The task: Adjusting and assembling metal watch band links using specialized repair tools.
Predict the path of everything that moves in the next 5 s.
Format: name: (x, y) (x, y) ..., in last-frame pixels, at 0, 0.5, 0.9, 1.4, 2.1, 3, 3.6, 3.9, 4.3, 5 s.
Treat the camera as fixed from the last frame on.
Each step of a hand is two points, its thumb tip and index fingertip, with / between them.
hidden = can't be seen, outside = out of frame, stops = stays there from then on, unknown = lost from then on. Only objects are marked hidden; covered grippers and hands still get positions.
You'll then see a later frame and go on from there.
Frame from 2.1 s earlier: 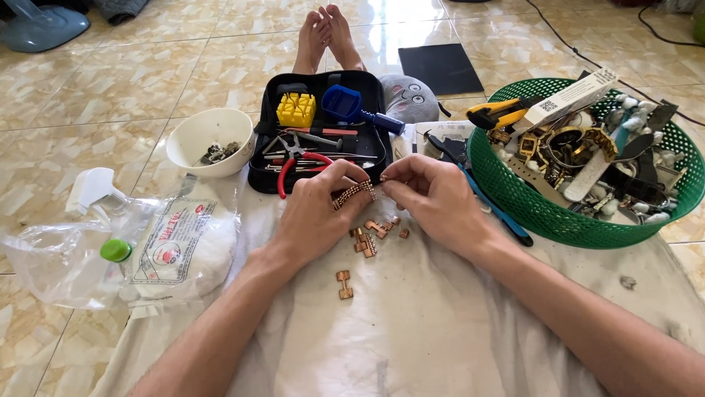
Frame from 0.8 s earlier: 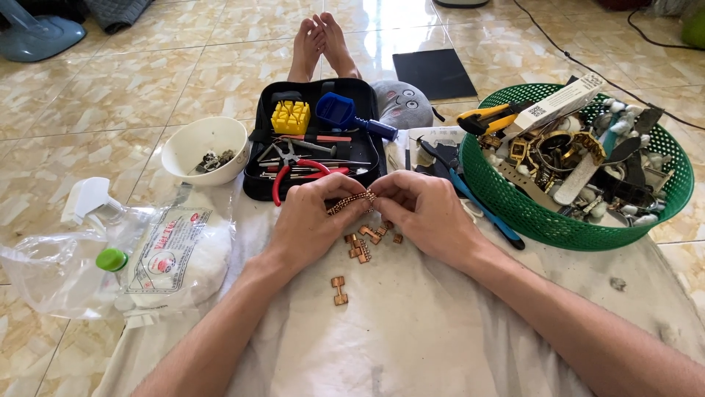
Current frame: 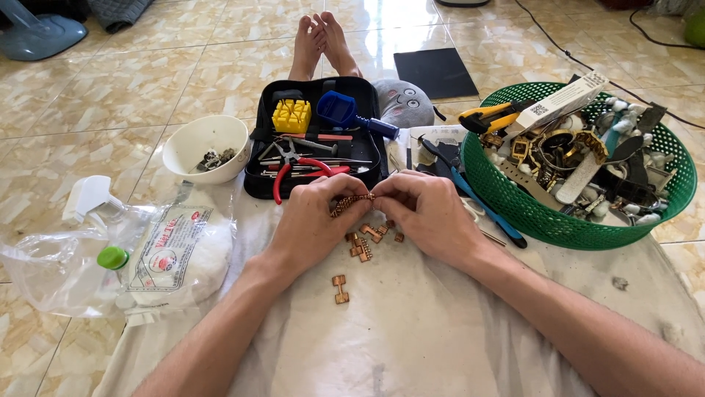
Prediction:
left hand: (368, 205)/(368, 196) (368, 211)/(364, 200) (366, 213)/(366, 200) (367, 212)/(366, 200) (360, 215)/(354, 203) (351, 213)/(347, 202) (353, 214)/(350, 202) (364, 213)/(362, 199) stops
right hand: (383, 204)/(372, 200) (382, 203)/(370, 200) (380, 202)/(368, 199) (393, 207)/(384, 204) (381, 211)/(373, 204) (351, 186)/(352, 185) (366, 173)/(366, 175) (383, 190)/(369, 178) (390, 191)/(364, 178) (383, 189)/(373, 180)

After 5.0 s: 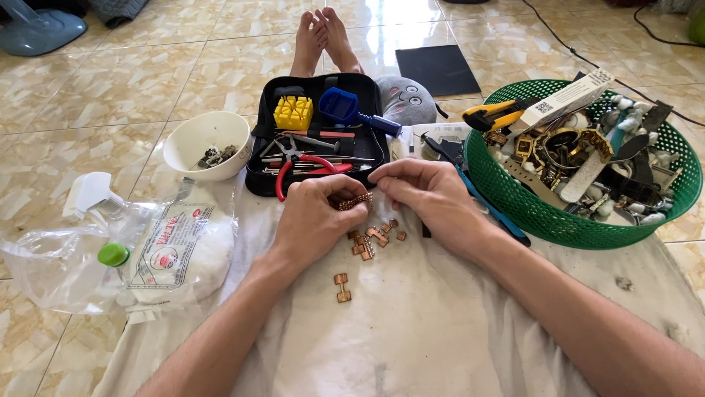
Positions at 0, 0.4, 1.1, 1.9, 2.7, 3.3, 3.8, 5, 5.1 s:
small watchmaker's hammer: (492, 234) (492, 234) (492, 234) (400, 185) (391, 178) (378, 178) stops
right hand: (385, 188)/(375, 178) (374, 186)/(372, 170) (372, 189)/(367, 178) (404, 186)/(404, 183) (404, 186)/(404, 180) (404, 187)/(391, 183) (407, 187)/(393, 187) stops

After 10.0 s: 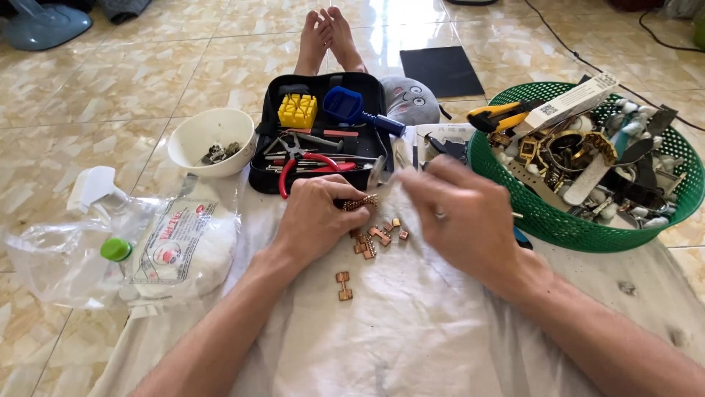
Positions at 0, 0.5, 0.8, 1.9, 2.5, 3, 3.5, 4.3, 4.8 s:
rose gold metal watch band: (357, 203) (357, 202) (356, 196) (343, 200) (342, 191) (351, 197) (356, 201) (350, 195) (348, 196)
small watchmaker's hammer: (381, 173) (382, 172) (389, 182) hidden hidden hidden hidden (395, 180) (395, 180)
left hand: (370, 210)/(372, 199) (372, 211)/(371, 198) (366, 198)/(370, 187) (348, 158)/(349, 153) (316, 147)/(313, 144) (376, 207)/(374, 175) (367, 212)/(366, 195) (359, 200)/(363, 191) (360, 196)/(362, 192)
right hand: (410, 184)/(396, 185) (407, 179)/(395, 181) (412, 185)/(403, 182) (365, 213)/(363, 190) (375, 206)/(367, 201) (383, 196)/(371, 181) (384, 196)/(375, 183) (364, 256)/(362, 224) (367, 259)/(358, 228)

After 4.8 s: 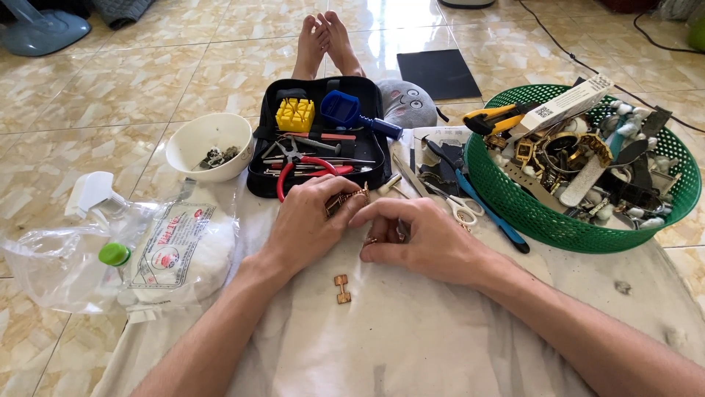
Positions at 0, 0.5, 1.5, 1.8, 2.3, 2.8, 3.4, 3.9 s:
small rose gold band link: (370, 239) (383, 201) (374, 199) (374, 201) (373, 202) (367, 203) hidden hidden
left hand: (358, 198)/(360, 195) (360, 202)/(362, 194) (362, 203)/(365, 193) (363, 209)/(369, 201) (368, 209)/(369, 198) (367, 212)/(366, 204) (354, 213)/(349, 211) (349, 213)/(342, 211)
right hand: (365, 262)/(356, 231) (395, 210)/(383, 190) (390, 202)/(371, 190) (386, 203)/(376, 191) (382, 205)/(372, 193) (381, 206)/(366, 197) (356, 187)/(349, 182) (350, 183)/(352, 180)

